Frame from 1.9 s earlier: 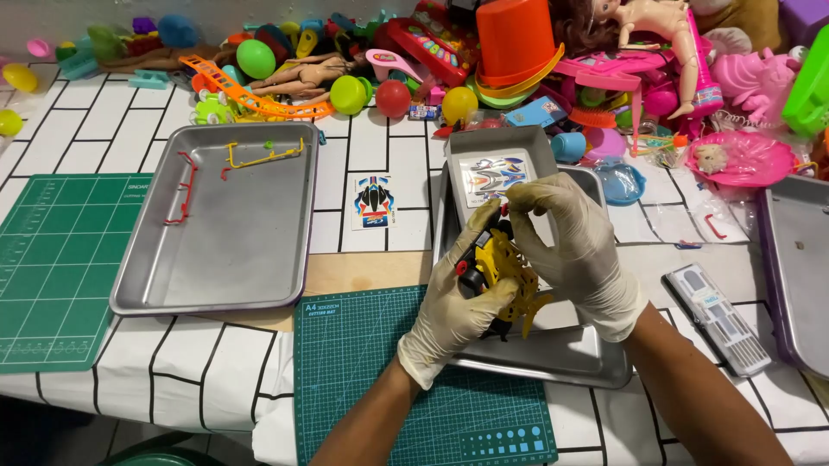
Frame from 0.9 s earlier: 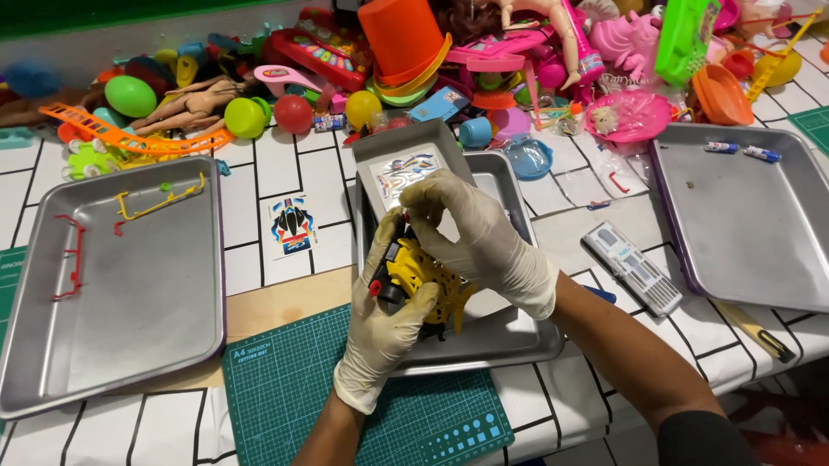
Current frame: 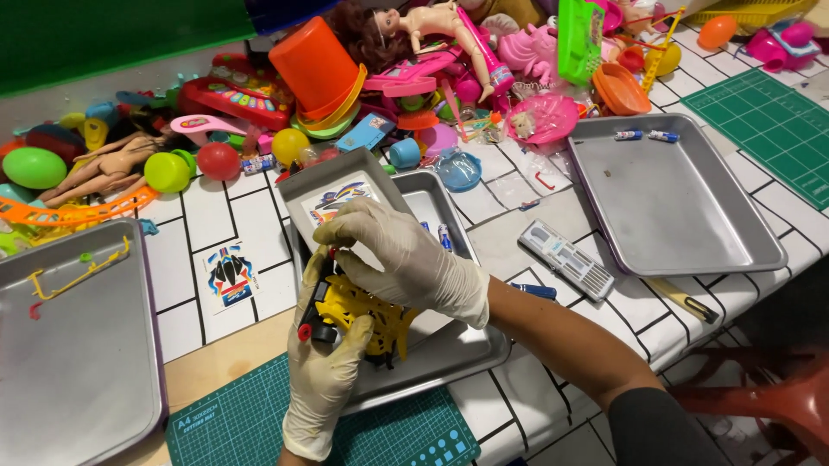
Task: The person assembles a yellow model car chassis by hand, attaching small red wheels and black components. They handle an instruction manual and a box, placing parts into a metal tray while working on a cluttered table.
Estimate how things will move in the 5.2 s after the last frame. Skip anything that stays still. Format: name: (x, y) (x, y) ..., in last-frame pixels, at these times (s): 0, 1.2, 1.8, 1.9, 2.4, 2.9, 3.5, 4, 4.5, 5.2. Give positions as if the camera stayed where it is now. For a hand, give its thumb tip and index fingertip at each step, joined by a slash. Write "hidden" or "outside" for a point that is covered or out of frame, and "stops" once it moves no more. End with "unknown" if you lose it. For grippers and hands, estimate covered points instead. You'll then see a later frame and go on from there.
yellow and black model car: (355, 315) (355, 312) (348, 313) (346, 310) (349, 317) (354, 321) (374, 327) (369, 337) (375, 336) (379, 339)
open grey cardboard box: (339, 190) (339, 190) (339, 190) (339, 190) (339, 190) (339, 190) (362, 224) (371, 244) stops
left hand: (366, 313)/(322, 257) (361, 312)/(317, 254) (360, 313)/(305, 254) (360, 318)/(303, 255) (365, 319)/(325, 253) (351, 309)/(344, 279) (399, 314)/(390, 293) (385, 324)/(377, 298) (389, 318)/(373, 260) (378, 323)/(374, 262)
right hand: (341, 246)/(324, 236) (332, 252)/(323, 238) (324, 248)/(313, 248) (327, 247)/(318, 249) (323, 250)/(314, 246) (336, 246)/(328, 234) (366, 265)/(361, 254) (366, 266)/(357, 266) (378, 261)/(375, 263) (381, 260)/(380, 254)

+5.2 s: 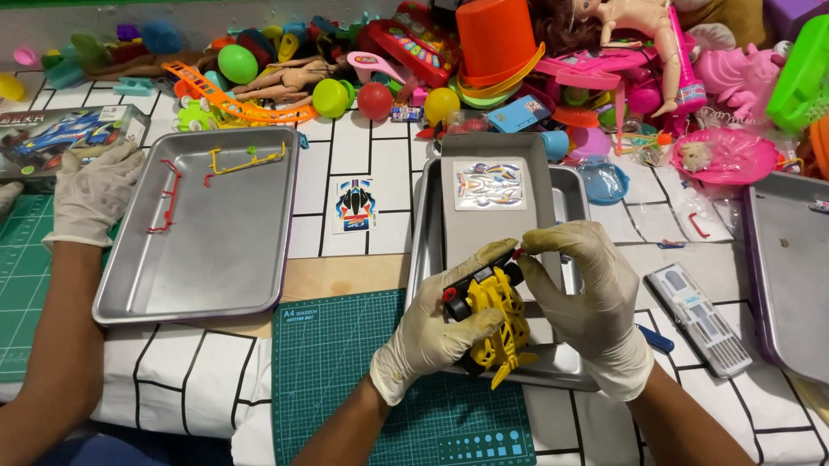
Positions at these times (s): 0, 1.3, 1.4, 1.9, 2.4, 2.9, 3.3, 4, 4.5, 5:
yellow and black model car: (495, 317) (453, 263) stops
left hand: (504, 302)/(511, 243) (450, 264)/(420, 197) (444, 266)/(420, 198) (464, 267)/(425, 208) (468, 270)/(433, 214) (469, 270)/(435, 217) (469, 272)/(431, 216) (468, 277)/(430, 219) (476, 274)/(431, 221) (469, 279)/(433, 224)
right hand: (521, 244)/(529, 237) (480, 207)/(480, 195) (466, 205)/(467, 189) (464, 207)/(466, 185) (459, 211)/(464, 190) (468, 219)/(466, 187) (470, 216)/(466, 188) (473, 214)/(460, 190) (473, 215)/(462, 194) (471, 215)/(469, 194)

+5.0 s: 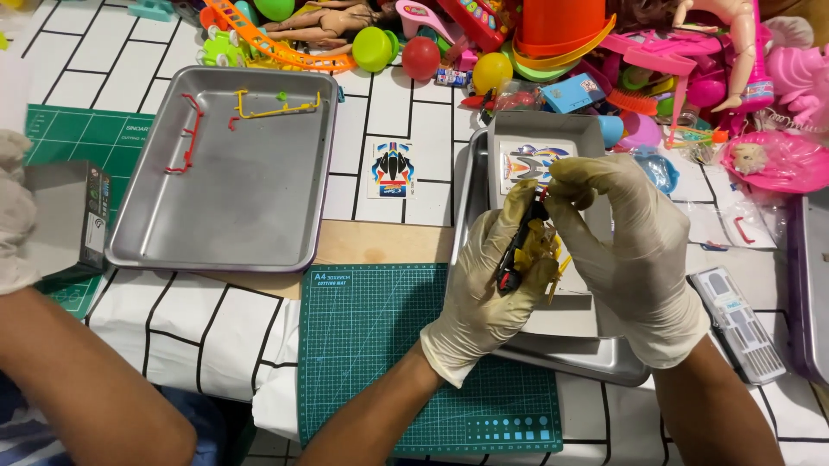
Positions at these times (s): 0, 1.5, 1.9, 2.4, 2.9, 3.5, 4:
left hand: (548, 261)/(520, 196) (547, 257)/(521, 192) (547, 255)/(518, 189) (549, 258)/(522, 195) (548, 258)/(516, 189) (553, 265)/(521, 196) (559, 265)/(533, 208)
right hand: (556, 191)/(566, 167) (558, 203)/(561, 172) (555, 191)/(557, 177) (558, 193)/(563, 184) (561, 198)/(566, 181) (550, 191)/(560, 185) (569, 211)/(566, 208)

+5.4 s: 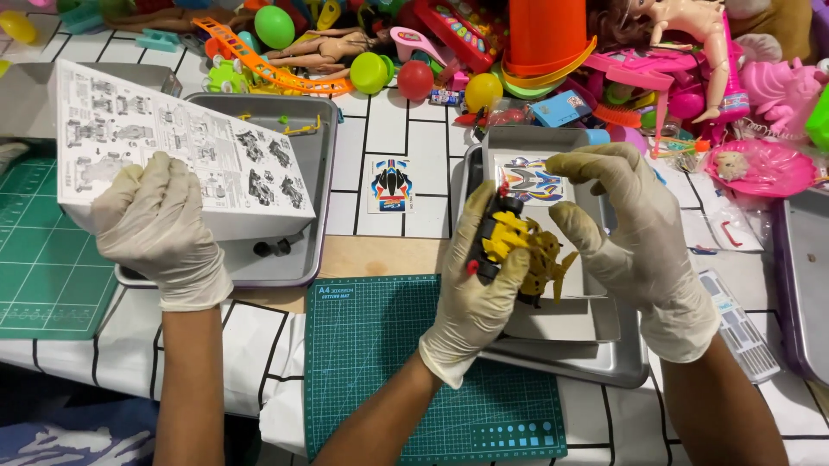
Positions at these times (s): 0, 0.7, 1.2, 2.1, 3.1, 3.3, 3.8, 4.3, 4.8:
yellow and black model car: (518, 246) (482, 220) (499, 202) (471, 208) (481, 231) (479, 229) (488, 231) (488, 245) (487, 245)
open grey cardboard box: (548, 225) (548, 225) (548, 225) (548, 225) (548, 225) (554, 228) (567, 216) (564, 215) (551, 230)
left hand: (523, 250)/(491, 188) (461, 213)/(441, 179) (466, 217)/(458, 174) (451, 203)/(426, 191) (471, 214)/(456, 197) (469, 214)/(453, 197) (492, 210)/(482, 190) (474, 228)/(468, 207) (475, 220)/(475, 205)
right hand: (557, 206)/(558, 167) (502, 270)/(500, 174) (516, 246)/(530, 154) (559, 213)/(566, 159) (561, 293)/(555, 279) (546, 283)/(532, 264) (570, 290)/(570, 261) (563, 299)/(570, 277) (548, 308)/(560, 299)

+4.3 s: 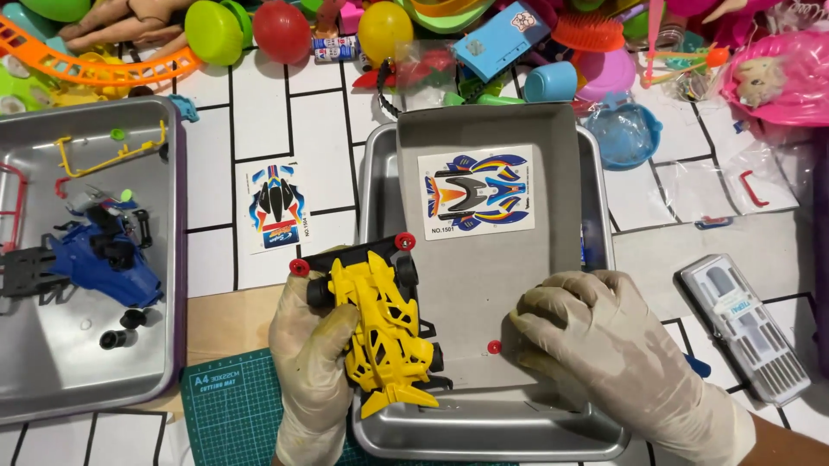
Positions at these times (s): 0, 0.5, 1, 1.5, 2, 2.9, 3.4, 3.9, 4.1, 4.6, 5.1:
yellow and black model car: (378, 326) (374, 330) (380, 318) (369, 348) (361, 354) (382, 353) (394, 399) (406, 437) (410, 431) (417, 422) (414, 428)
open grey cardboard box: (492, 252) (482, 265) (484, 257) (488, 266) (463, 341) stops
left hand: (348, 310)/(346, 265) (345, 302)/(351, 267) (354, 302)/(352, 275) (349, 317)/(348, 287) (315, 330)/(322, 304) (367, 325)/(355, 286) (387, 385)/(324, 266) (431, 411)/(367, 283) (427, 410)/(367, 290) (429, 387)/(380, 284) (420, 402)/(371, 294)
right hand: (511, 350)/(518, 321) (496, 356)/(513, 336) (515, 339)/(527, 327) (524, 324)/(538, 311) (391, 269)/(398, 276) (450, 233)/(452, 220) (403, 291)/(399, 286) (355, 345)/(346, 346) (363, 336)/(351, 334) (362, 332)/(358, 329) (363, 332)/(357, 327)

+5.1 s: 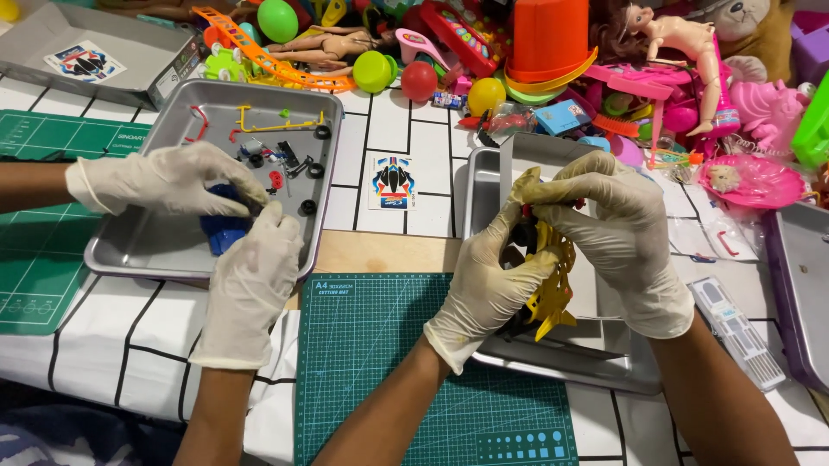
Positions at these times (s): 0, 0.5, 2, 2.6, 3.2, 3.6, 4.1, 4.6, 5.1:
yellow and black model car: (548, 274) (546, 276) (543, 259) stops
left hand: (559, 250)/(533, 185) (557, 241)/(528, 179) (537, 221)/(532, 165) (535, 224)/(534, 171) (537, 226)/(533, 171) (536, 226)/(528, 173) (533, 222)/(527, 171) (533, 228)/(528, 177) (537, 225)/(535, 171)
right hand: (529, 203)/(536, 189) (528, 204)/(532, 194) (549, 200)/(548, 202) stops

